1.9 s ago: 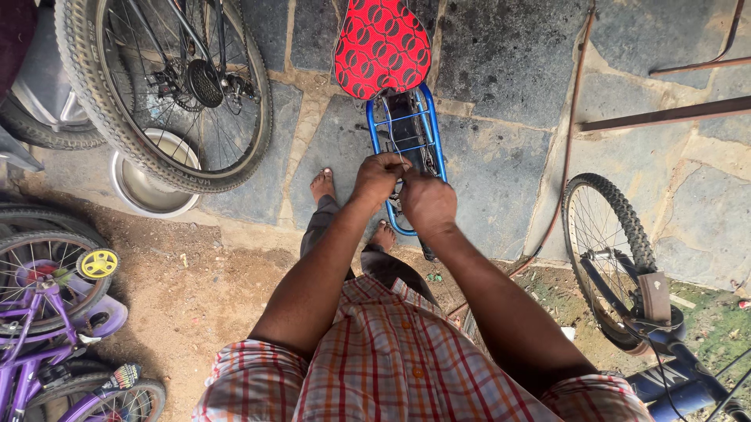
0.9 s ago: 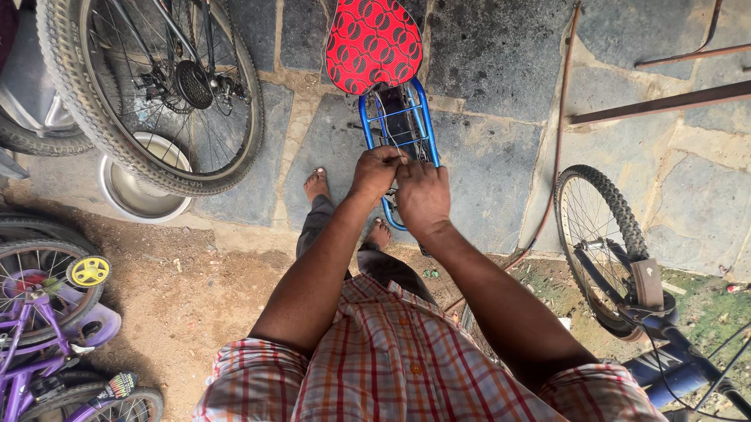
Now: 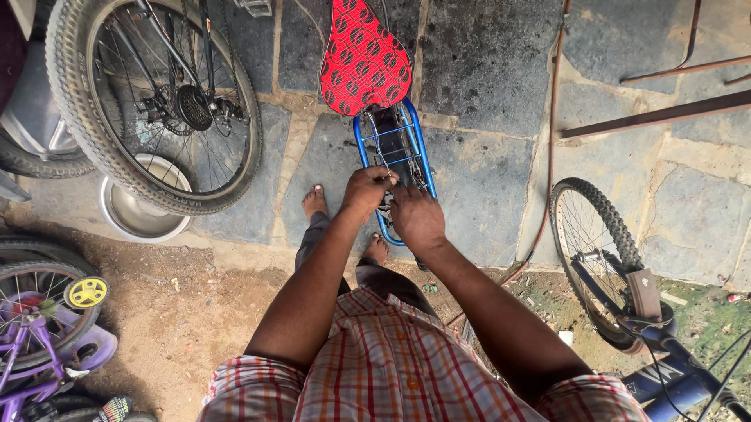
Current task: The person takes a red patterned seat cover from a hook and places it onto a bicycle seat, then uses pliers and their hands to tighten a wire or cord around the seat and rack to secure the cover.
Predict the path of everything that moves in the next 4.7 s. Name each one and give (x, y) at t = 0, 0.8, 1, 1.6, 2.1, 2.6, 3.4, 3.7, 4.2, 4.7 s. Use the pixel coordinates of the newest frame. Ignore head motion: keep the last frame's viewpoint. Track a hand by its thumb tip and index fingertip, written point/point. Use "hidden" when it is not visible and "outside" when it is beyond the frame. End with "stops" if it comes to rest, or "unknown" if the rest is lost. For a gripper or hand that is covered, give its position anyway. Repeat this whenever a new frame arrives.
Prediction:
thin seat cover cord: (378, 143) (371, 145) (351, 130) hidden hidden hidden hidden hidden hidden hidden
left hand: (395, 177)/(397, 176) (373, 169)/(375, 171) (340, 141)/(343, 139) (335, 88)/(335, 79) (349, 83)/(351, 79) (337, 49)/(337, 43) (318, 12)/outside (339, 45)/(319, 32) (341, 31)/(304, 6) (336, 24)/(320, 3)
right hand: (393, 204)/(399, 193) (375, 109)/(384, 100) (373, 104)/(390, 82) (366, 98)/(372, 84) (373, 94)/(386, 97) (373, 80)/(383, 77) (372, 80)/(387, 83) (378, 75)/(390, 82) stops

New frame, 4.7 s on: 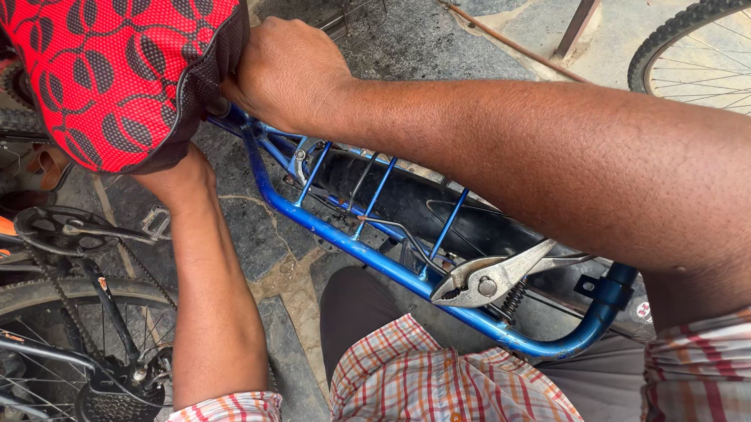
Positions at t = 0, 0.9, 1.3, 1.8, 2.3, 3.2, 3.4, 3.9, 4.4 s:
left hand: (152, 111)/(107, 105) (152, 96)/(159, 71) (163, 94)/(171, 77) (183, 101)/(180, 88) (214, 95)/(184, 88) (222, 94)/(210, 92) (221, 98)/(218, 94) (200, 100)/(197, 93) (214, 88)/(178, 81)
right hand: (222, 80)/(260, 82) (239, 75)/(229, 58) (247, 69)/(239, 47) (237, 85)/(224, 83) (232, 81)/(225, 63) (265, 41)/(264, 28) (245, 55)/(240, 44) (234, 72)/(238, 61) (248, 65)/(238, 56)

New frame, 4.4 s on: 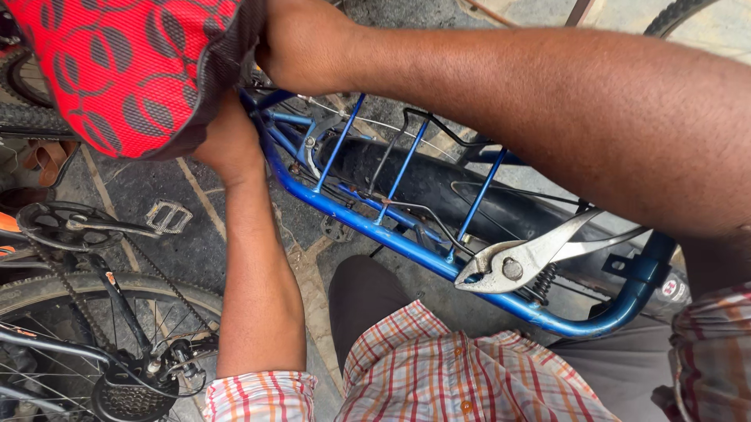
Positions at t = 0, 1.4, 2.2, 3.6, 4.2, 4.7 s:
left hand: (223, 74)/(186, 66) (210, 55)/(222, 66) (174, 100)/(184, 61) (152, 107)/(154, 73) (209, 88)/(194, 71) (180, 86)/(190, 78)
right hand: (259, 48)/(248, 39) (235, 59)/(227, 52) (234, 83)/(218, 72) (246, 93)/(236, 84) (254, 93)/(246, 86) (259, 97)/(253, 89)

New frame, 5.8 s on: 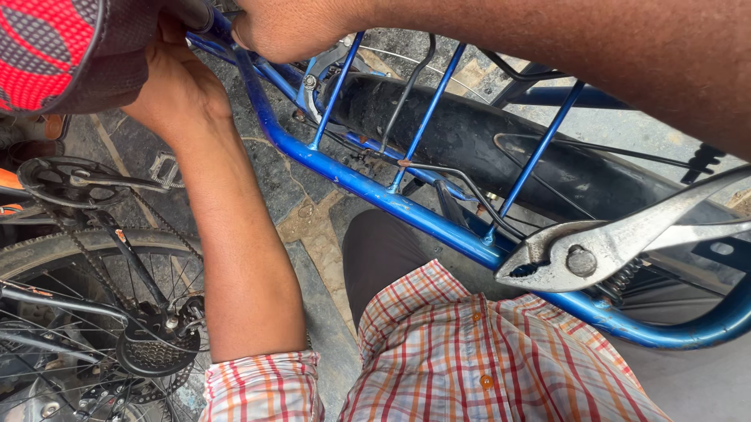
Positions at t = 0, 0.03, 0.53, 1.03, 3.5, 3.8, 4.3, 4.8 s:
metal slip-joint pliers: (617, 243) (617, 243) (617, 243) (617, 243) (617, 243) (593, 255) hidden outside
left hand: (132, 20)/(126, 11) (139, 28)/(126, 16) (158, 14)/(173, 5) (154, 22)/(149, 8) unknown
right hand: (247, 30)/(246, 21) (248, 29)/(244, 18) (244, 35)/(218, 1) (237, 41)/(215, 4) unknown

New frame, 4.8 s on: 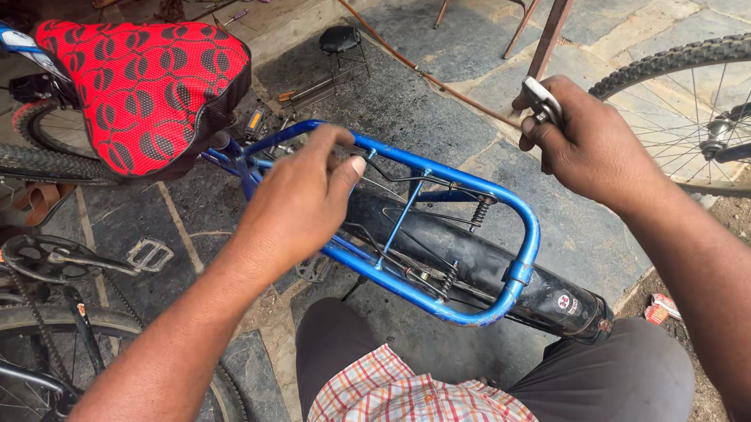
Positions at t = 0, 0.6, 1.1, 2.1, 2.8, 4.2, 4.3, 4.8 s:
metal slip-joint pliers: (542, 103) (441, 84) (510, 48) (541, 177) (541, 150) (678, 167) (682, 181) (651, 174)
left hand: (357, 161)/(342, 132) (366, 166)/(354, 137) (363, 160)/(343, 131) (379, 127)/(349, 137) (435, 106)/(408, 160) (333, 195)/(329, 169) (335, 200)/(328, 174) (362, 279)/(317, 221)
right hand: (531, 126)/(522, 112) (431, 89)/(440, 91) (508, 21)/(493, 37) (521, 130)/(520, 139) (499, 122)/(508, 129) (626, 138)/(629, 162) (628, 156)/(634, 183) (627, 170)/(648, 188)

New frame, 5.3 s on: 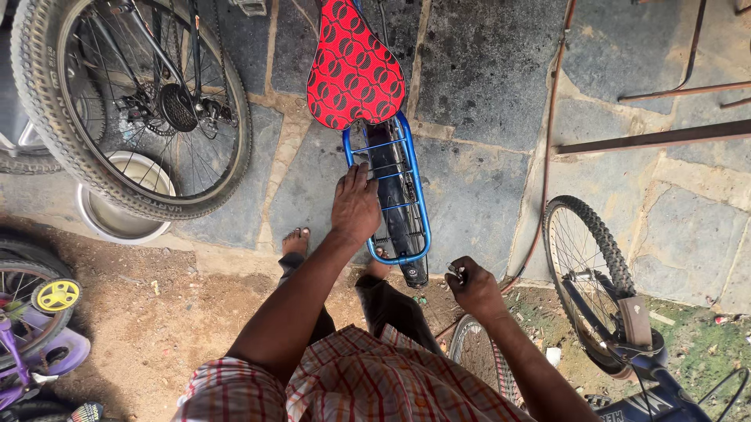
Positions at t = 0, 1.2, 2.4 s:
metal slip-joint pliers: (455, 275) (404, 196) (466, 235)
left hand: (371, 202)/(370, 175) (368, 134)/(353, 124) (346, 205)/(356, 179)
right hand: (448, 275)/(455, 268) (402, 198)/(396, 186) (460, 241)/(459, 225)

